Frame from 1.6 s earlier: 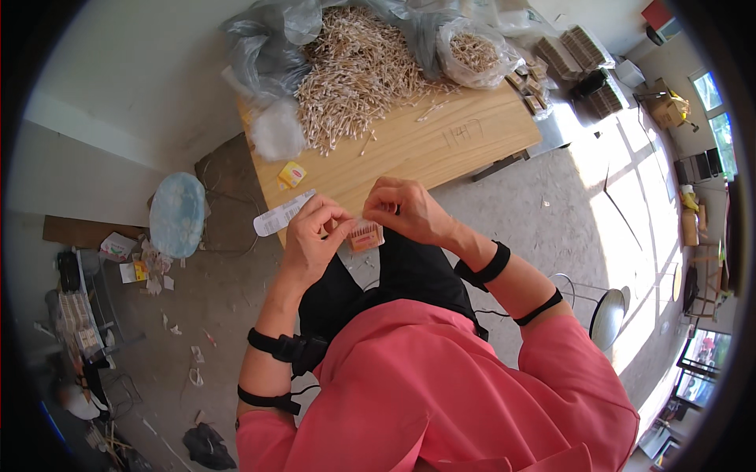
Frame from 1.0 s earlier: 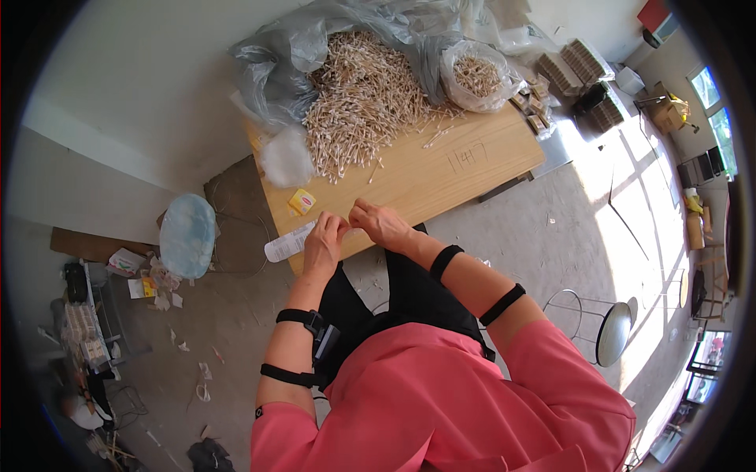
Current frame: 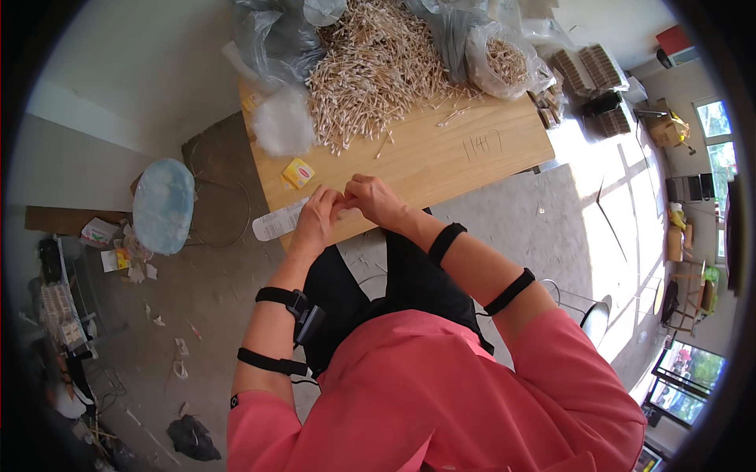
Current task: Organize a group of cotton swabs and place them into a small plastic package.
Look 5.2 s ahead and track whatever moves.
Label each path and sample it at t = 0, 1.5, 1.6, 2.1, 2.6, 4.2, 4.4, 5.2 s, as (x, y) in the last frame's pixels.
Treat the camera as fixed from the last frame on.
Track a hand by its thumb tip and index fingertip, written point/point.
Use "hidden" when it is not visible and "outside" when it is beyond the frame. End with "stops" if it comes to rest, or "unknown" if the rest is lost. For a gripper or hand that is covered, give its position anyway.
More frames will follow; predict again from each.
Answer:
filled packet of cotton swabs: (344, 209) (359, 198) (365, 185) outside outside (373, 225) (374, 212) (373, 205)
left hand: (342, 208)/(340, 203) (323, 210)/(312, 194) (314, 216)/(293, 194) (420, 336)/(400, 324) (439, 373)/(430, 388) (363, 213)/(361, 195) (352, 207)/(351, 204) (355, 205)/(350, 202)
right hand: (350, 203)/(353, 200) (367, 197)/(372, 189) (382, 181)/(380, 185) (405, 281)/(400, 272) (399, 310)/(388, 303) (382, 206)/(375, 199) (382, 195)/(380, 176) (359, 201)/(365, 197)

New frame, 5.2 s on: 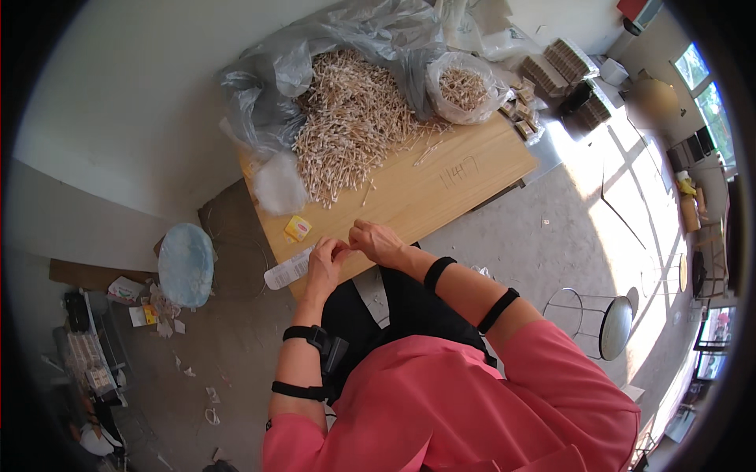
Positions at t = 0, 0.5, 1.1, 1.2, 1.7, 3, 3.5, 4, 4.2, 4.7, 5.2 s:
filled packet of cotton swabs: (348, 250) (347, 249) (418, 234) (469, 195) (540, 101) (540, 101) hidden hidden hidden hidden hidden
small empty clear plastic bag: hidden hidden hidden hidden hidden (280, 206) (327, 261) (382, 276) (401, 274) (384, 282) (383, 285)
left hand: (346, 252)/(341, 250) (337, 246)/(332, 247) (336, 257)/(335, 252) (333, 269)/(333, 265) (334, 280)/(336, 279) (285, 217)/(274, 217) (327, 269)/(318, 259) (374, 288)/(371, 281) (394, 285)/(389, 277) (390, 303)/(385, 303) (381, 302)/(379, 303)
right hand: (349, 248)/(354, 244) (340, 247)/(345, 243) (410, 232)/(411, 232) (462, 205)/(459, 210) (541, 129)/(537, 132) (470, 286)/(464, 286) (341, 266)/(336, 265) (388, 279)/(384, 285) (406, 275)/(407, 284) (393, 267)/(397, 281) (392, 282)/(397, 287)

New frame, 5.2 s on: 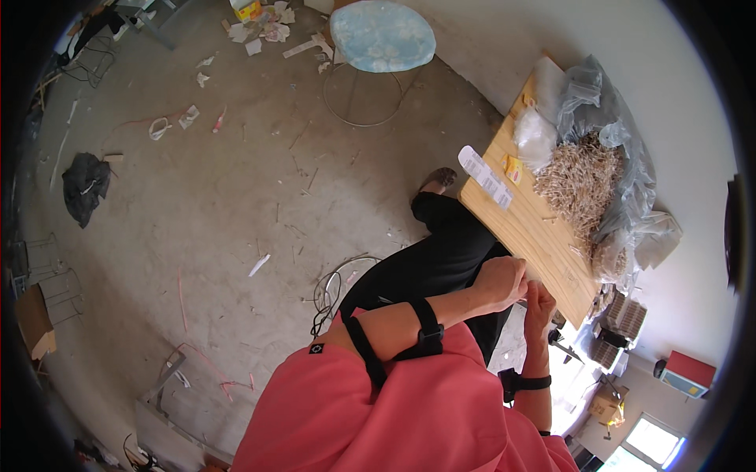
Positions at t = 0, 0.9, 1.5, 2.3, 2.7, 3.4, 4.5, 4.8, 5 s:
small empty clear plastic bag: (530, 277) (527, 272) (506, 228) (450, 136) (452, 137) (472, 173) (461, 163) (485, 176) (482, 179)
left hand: (523, 284)/(517, 282) (511, 292)/(508, 284) (495, 237)/(495, 230) (444, 152)/(445, 147) (455, 167)/(454, 160) (445, 179)/(471, 155) (462, 164)/(451, 158) (463, 176)/(486, 145) (459, 185)/(485, 161)
right hand: (531, 282)/(520, 286) (518, 273)/(526, 263) (499, 238)/(506, 236) (483, 223)/(493, 203) (472, 159)/(481, 146) (491, 192)/(490, 186) (471, 159)/(471, 153) (495, 192)/(494, 187) (499, 228)/(499, 225)

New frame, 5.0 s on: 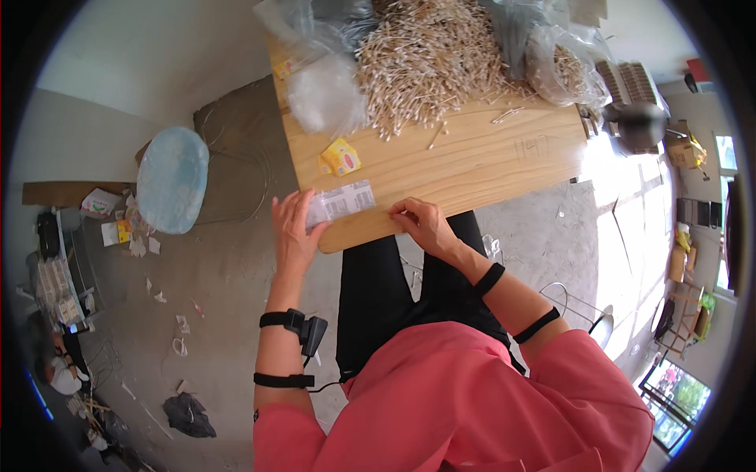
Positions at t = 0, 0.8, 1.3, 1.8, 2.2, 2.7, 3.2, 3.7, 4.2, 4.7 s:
large pile of cotton swabs: (428, 64) (428, 64) (432, 52) (429, 48) (428, 65) (430, 65) (432, 56) (427, 67) (438, 65) (432, 64)
left hand: (326, 226)/(315, 189) (423, 155)/(420, 152) (397, 190)/(397, 184) (398, 190)/(398, 184) (398, 186)/(398, 180) (398, 190)/(399, 185) (397, 190)/(398, 184) (401, 196)/(400, 189) (401, 189)/(400, 182) (399, 189)/(398, 183)
right hand: (397, 214)/(396, 209) (432, 129)/(432, 119) (432, 79)/(435, 53) (461, 89)/(455, 68) (462, 144)/(451, 122) (474, 74)/(486, 52) (438, 66)/(449, 36) (454, 26)/(449, 0) (491, 89)/(502, 68) (436, 105)/(443, 75)

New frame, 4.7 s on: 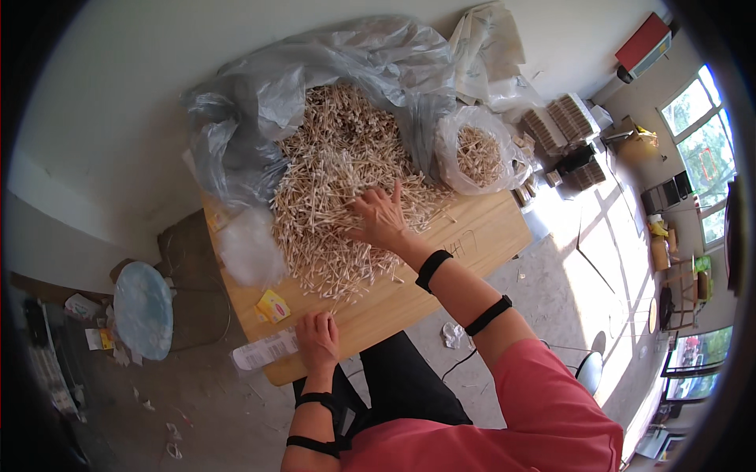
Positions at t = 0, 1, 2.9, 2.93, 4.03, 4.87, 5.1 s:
left hand: (332, 319)/(329, 315) (333, 318)/(330, 314) (335, 342)/(332, 339) (336, 342)/(333, 338) (328, 342)/(326, 341) (326, 342)/(325, 333) (328, 342)/(330, 332)
right hand: (353, 232)/(356, 199) (330, 211)/(314, 203) (348, 315)/(350, 314) (346, 318)/(347, 317) (326, 311)/(325, 308) (317, 315)/(322, 313) (324, 310)/(328, 307)

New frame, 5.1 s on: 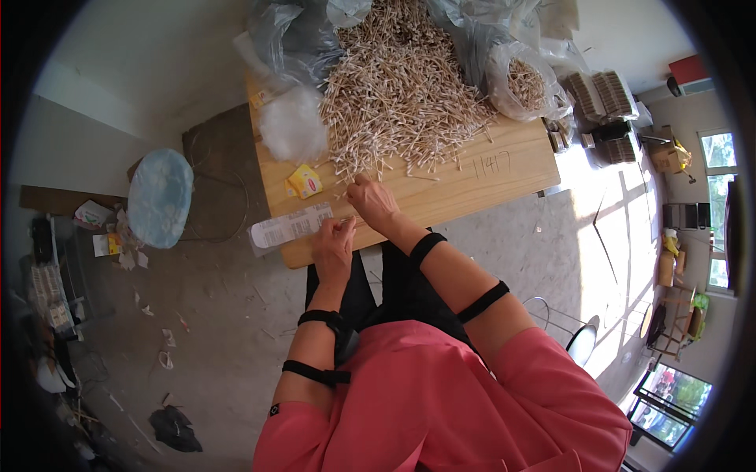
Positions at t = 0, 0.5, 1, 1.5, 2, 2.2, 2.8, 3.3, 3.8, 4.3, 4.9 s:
small bunch of cotton swabs: (348, 222) (357, 216) (353, 217) (356, 215) (362, 214) (362, 213) (367, 214) (359, 215) (351, 217) (361, 214) (361, 213)
right hand: (352, 199)/(356, 197) (372, 182)/(379, 182) (364, 202)/(367, 202) (367, 198)/(369, 196) (382, 199)/(385, 199) (383, 188)/(387, 189) (385, 207)/(388, 204) (362, 204)/(366, 202) (350, 193)/(353, 193) (371, 185)/(376, 184) (371, 202)/(374, 201)

